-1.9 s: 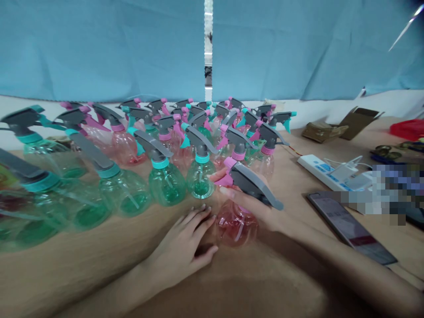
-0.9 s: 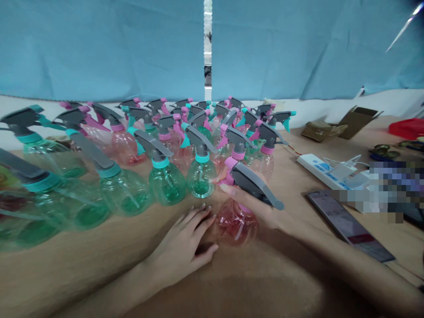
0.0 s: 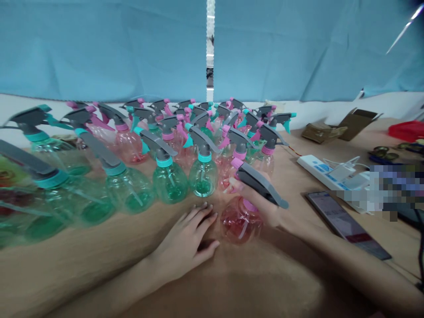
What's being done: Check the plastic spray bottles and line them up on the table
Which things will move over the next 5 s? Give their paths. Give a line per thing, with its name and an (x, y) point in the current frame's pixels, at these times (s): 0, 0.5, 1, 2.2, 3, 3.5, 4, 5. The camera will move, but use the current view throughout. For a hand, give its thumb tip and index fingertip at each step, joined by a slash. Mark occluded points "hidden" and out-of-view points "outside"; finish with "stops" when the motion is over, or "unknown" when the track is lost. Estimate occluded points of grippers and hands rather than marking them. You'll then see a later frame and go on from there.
right hand: (234, 183)/(234, 194) (228, 187)/(223, 181) (230, 186)/(223, 180) (230, 187)/(225, 182) (230, 187)/(225, 181) (230, 188)/(233, 191) (233, 187)/(231, 189) (231, 187)/(227, 182)

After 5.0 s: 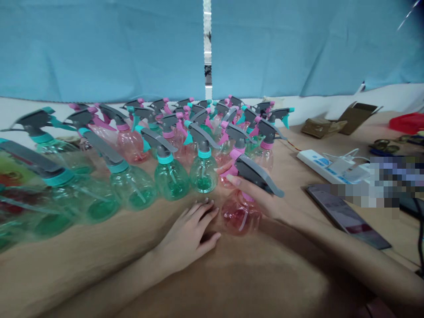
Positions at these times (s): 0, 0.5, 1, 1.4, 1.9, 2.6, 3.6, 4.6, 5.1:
pink spray bottle with grey trigger head: (242, 202) (242, 202) (242, 202) (244, 203) (246, 203) (245, 203) (245, 204) (245, 206) (242, 211)
right hand: (230, 180)/(225, 176) (230, 180)/(226, 175) (229, 179)/(226, 175) (230, 178)/(237, 184) (231, 180)/(233, 185) (231, 184)/(227, 179) (232, 184)/(226, 178) (230, 184)/(228, 183) (225, 188)/(219, 172)

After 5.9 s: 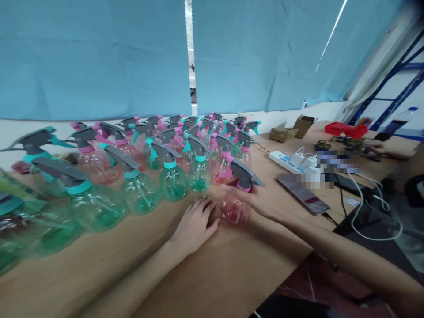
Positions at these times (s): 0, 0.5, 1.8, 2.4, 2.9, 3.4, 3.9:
pink spray bottle with grey trigger head: (237, 200) (258, 208) (271, 167) (259, 154) (262, 159) stops
left hand: (217, 219)/(216, 205) (235, 205)/(234, 194) (251, 193)/(251, 191) (250, 199)/(253, 195) (250, 200)/(253, 195) (220, 218)/(221, 212) outside/(3, 295)
right hand: (228, 187)/(229, 186) (248, 197)/(254, 205) (269, 155)/(267, 156) (256, 143)/(257, 142) (267, 152)/(273, 142) (230, 206)/(230, 195) (107, 289)/(104, 276)

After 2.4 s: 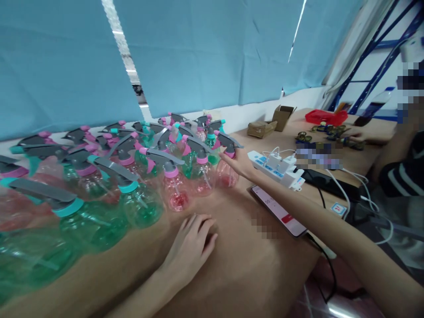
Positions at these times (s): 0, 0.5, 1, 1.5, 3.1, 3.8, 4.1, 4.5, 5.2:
green spray bottle with grey trigger head: outside outside outside outside hidden outside (128, 311) outside (124, 275)
left hand: (212, 234)/(217, 227) (212, 236)/(217, 227) (164, 279)/(167, 267) unknown
right hand: (219, 154)/(222, 151) (231, 167)/(239, 150) (166, 270)/(172, 246) outside outside outside/(47, 303) outside/(47, 291) outside/(56, 292) (81, 267)/(91, 250)

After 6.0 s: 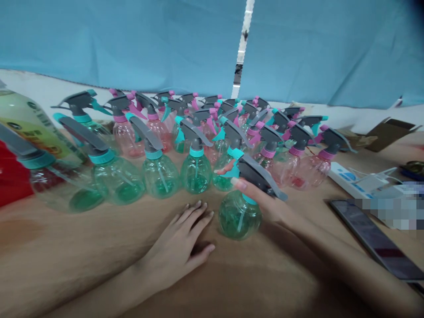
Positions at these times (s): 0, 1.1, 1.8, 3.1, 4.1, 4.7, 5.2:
right hand: (232, 184)/(225, 178) (237, 178)/(240, 191) (234, 183)/(227, 176) stops

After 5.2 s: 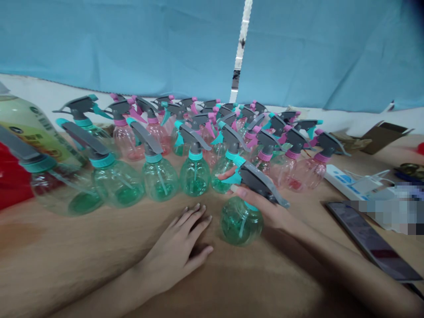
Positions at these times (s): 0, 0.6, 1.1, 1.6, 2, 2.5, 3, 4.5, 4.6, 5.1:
right hand: (234, 189)/(225, 180) (234, 190)/(225, 181) (233, 191)/(225, 181) (234, 191)/(226, 182) (234, 190)/(227, 184) (238, 187)/(236, 196) (235, 193)/(227, 185) stops

